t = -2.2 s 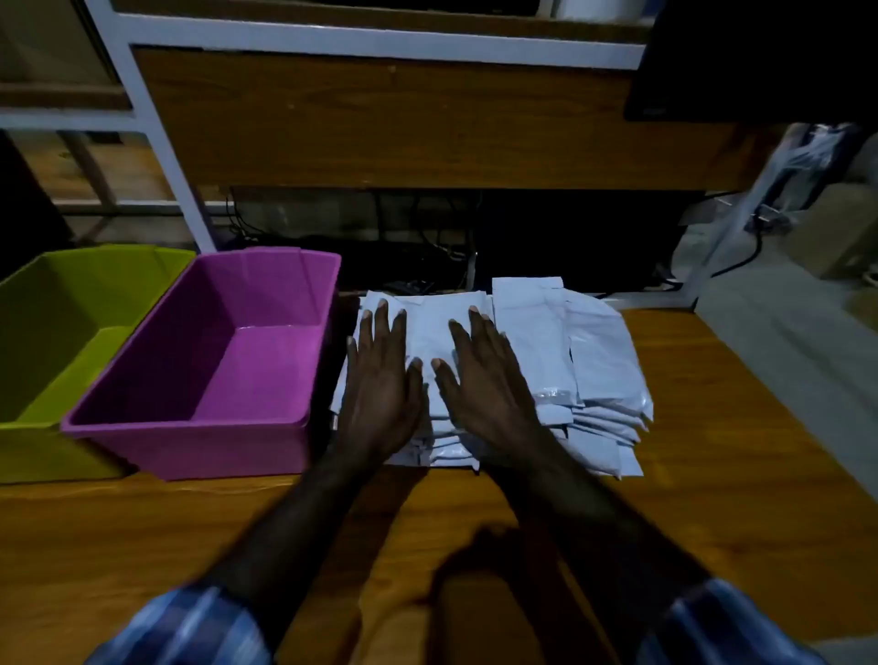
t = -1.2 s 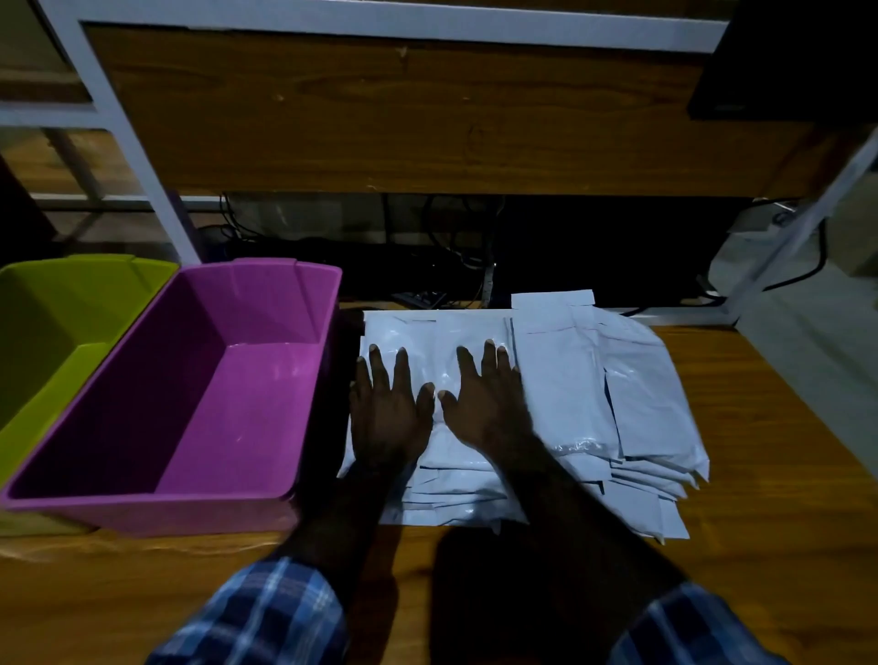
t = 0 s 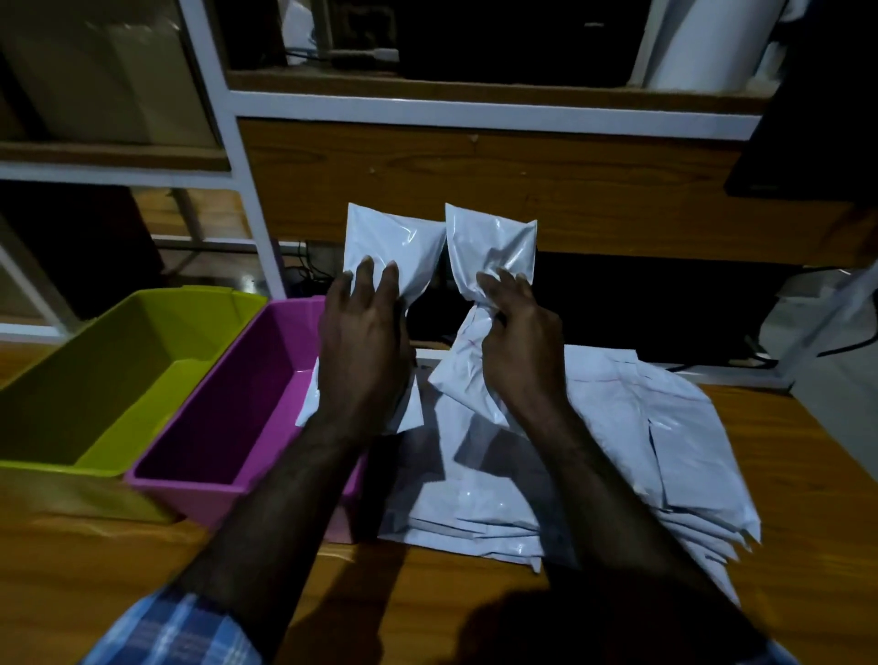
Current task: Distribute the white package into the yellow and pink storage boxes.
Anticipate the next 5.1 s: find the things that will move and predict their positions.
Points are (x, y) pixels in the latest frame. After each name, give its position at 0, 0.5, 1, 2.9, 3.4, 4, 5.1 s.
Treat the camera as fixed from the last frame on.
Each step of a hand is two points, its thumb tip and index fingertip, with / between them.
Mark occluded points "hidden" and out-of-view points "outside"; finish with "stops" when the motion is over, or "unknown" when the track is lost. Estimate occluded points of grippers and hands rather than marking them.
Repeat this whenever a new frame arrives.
white plastic package: (380, 315) (138, 313) (82, 356) (134, 412) stops
white plastic package: (483, 313) (252, 318) (126, 352) (172, 417) stops
left hand: (393, 306)/(385, 268) (143, 295)/(141, 259) (92, 334)/(109, 321) (172, 432)/(180, 383) (166, 425)/(161, 422) (154, 301)/(160, 275) (464, 442)/(450, 424)
right hand: (511, 327)/(484, 273) (288, 328)/(263, 273) (154, 354)/(147, 309) (179, 425)/(210, 392) (177, 420)/(205, 388) (193, 318)/(202, 304) (495, 439)/(515, 403)

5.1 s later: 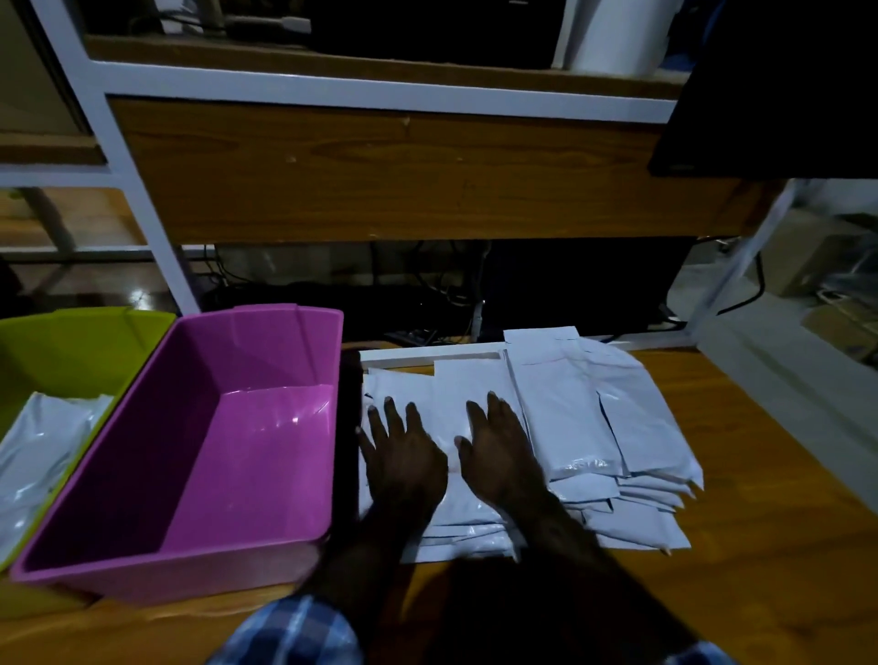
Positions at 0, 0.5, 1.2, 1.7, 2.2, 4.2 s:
white plastic package: (398, 446) (398, 446) (407, 387) (217, 350) (178, 422) (221, 463)
white plastic package: (473, 439) (473, 439) (485, 367) (322, 336) (262, 414) (282, 466)
left hand: (428, 445)/(408, 427) (438, 440)/(404, 412) (406, 387)/(401, 345) (216, 341)/(215, 315) (214, 417)/(205, 391) (244, 429)/(241, 439)
right hand: (459, 436)/(473, 395) (447, 430)/(468, 401) (497, 364)/(486, 320) (335, 325)/(323, 282) (276, 401)/(271, 367) (269, 455)/(284, 423)

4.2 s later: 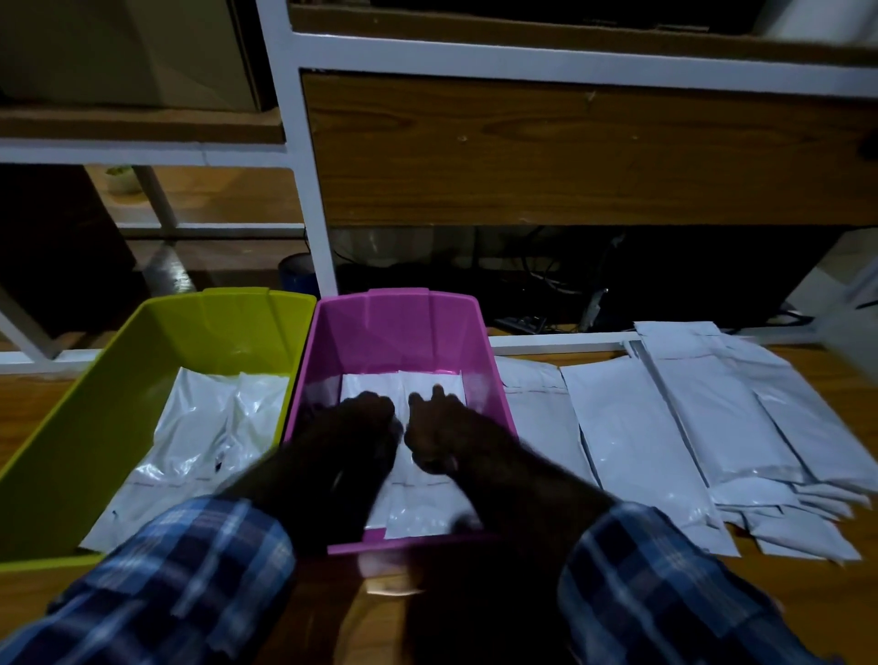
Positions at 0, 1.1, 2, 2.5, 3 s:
white plastic package: (542, 425) (542, 425) (565, 394) (485, 275) (141, 355)
white plastic package: (634, 441) (634, 441) (662, 393) (607, 291) (260, 349)
left hand: (384, 413)/(378, 422) (583, 460)/(547, 423) (563, 411)/(568, 366) (479, 311)/(493, 241) (157, 390)/(163, 338)
right hand: (417, 441)/(422, 409) (612, 427)/(615, 403) (666, 389)/(651, 345) (604, 280)/(593, 237) (284, 342)/(268, 288)

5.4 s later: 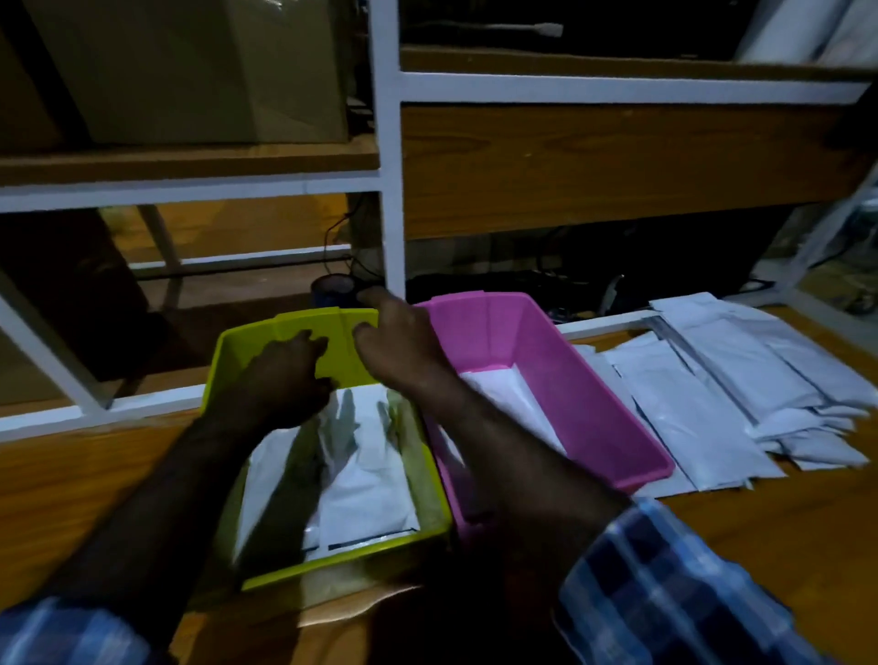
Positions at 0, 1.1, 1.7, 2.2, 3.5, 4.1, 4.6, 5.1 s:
white plastic package: (624, 411) (624, 411) (624, 411) (624, 413) (467, 401) (453, 432) (446, 445) (466, 437)
white plastic package: (686, 411) (686, 411) (686, 411) (675, 408) (530, 377) (515, 428) (503, 440) (523, 439)
left hand: (333, 385)/(318, 339) (652, 404)/(625, 364) (640, 403)/(603, 385) (624, 408)/(609, 384) (469, 379)/(459, 353) (484, 413)/(446, 395) (474, 457)/(445, 452) (477, 407)/(467, 384)
right hand: (365, 327)/(353, 293) (679, 392)/(667, 379) (666, 406)/(655, 390) (669, 411)/(645, 398) (524, 367)/(506, 337) (507, 417)/(490, 384) (487, 417)/(471, 440) (511, 390)/(505, 372)

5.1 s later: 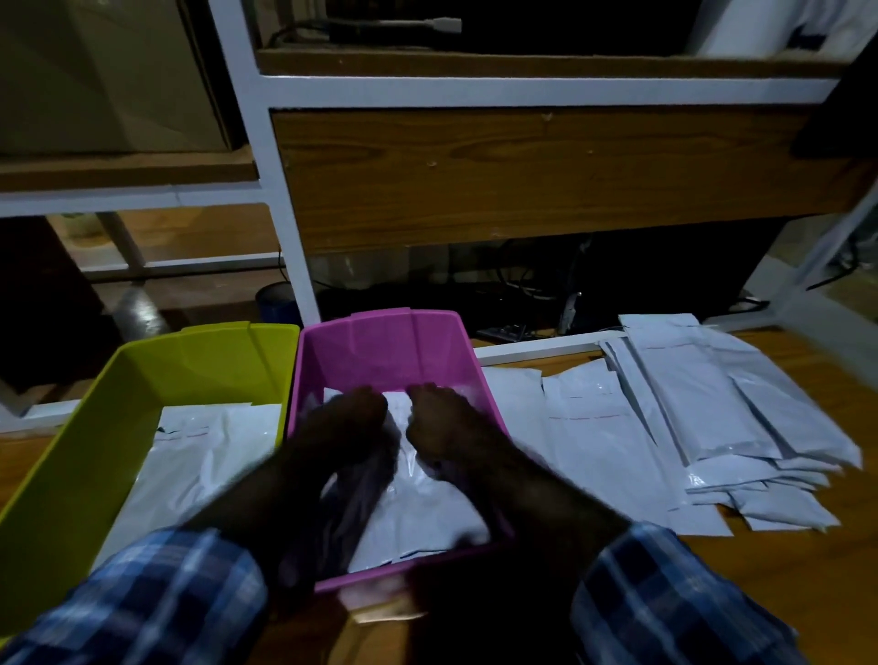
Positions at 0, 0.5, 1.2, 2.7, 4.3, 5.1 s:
white plastic package: (521, 418) (521, 418) (521, 418) (557, 387) (162, 464) (185, 478)
white plastic package: (604, 441) (604, 441) (604, 441) (628, 384) (222, 455) (242, 478)
left hand: (376, 437)/(372, 410) (536, 365)/(521, 314) (557, 476)/(535, 446) (578, 400)/(563, 355) (175, 449)/(172, 426) unknown
right hand: (407, 422)/(411, 400) (587, 321)/(567, 289) (593, 452)/(595, 415) (640, 379)/(619, 340) (215, 445)/(221, 423) unknown

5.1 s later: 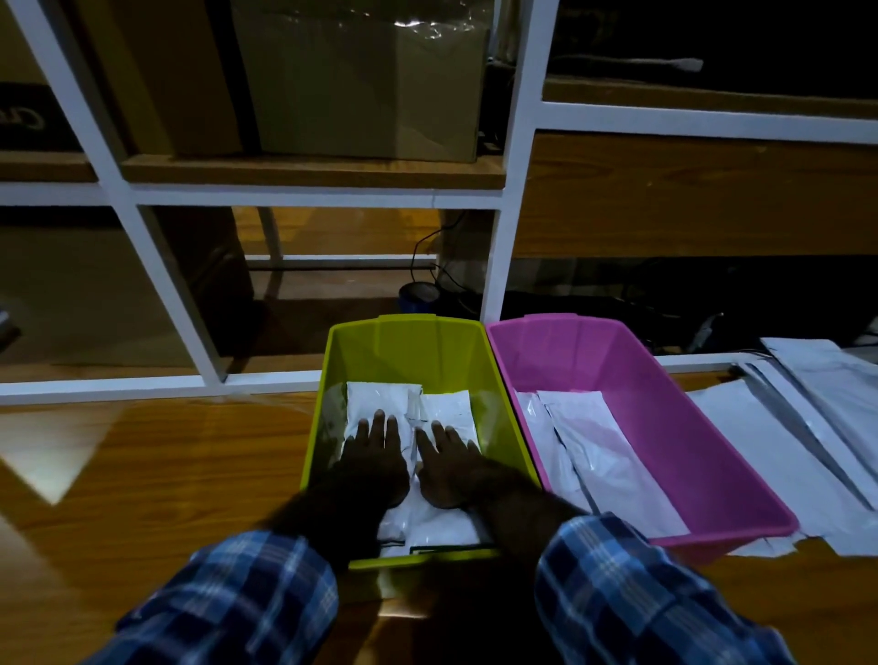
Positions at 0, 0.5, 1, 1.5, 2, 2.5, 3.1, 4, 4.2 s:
white plastic package: (446, 456) (444, 469) (464, 443) stops
white plastic package: (724, 459) (724, 459) (724, 459) (724, 459) (724, 459) (724, 459) (722, 473) (803, 342) (697, 353)
white plastic package: (775, 459) (775, 459) (775, 459) (775, 459) (775, 459) (775, 459) (776, 464) (858, 347) (776, 356)

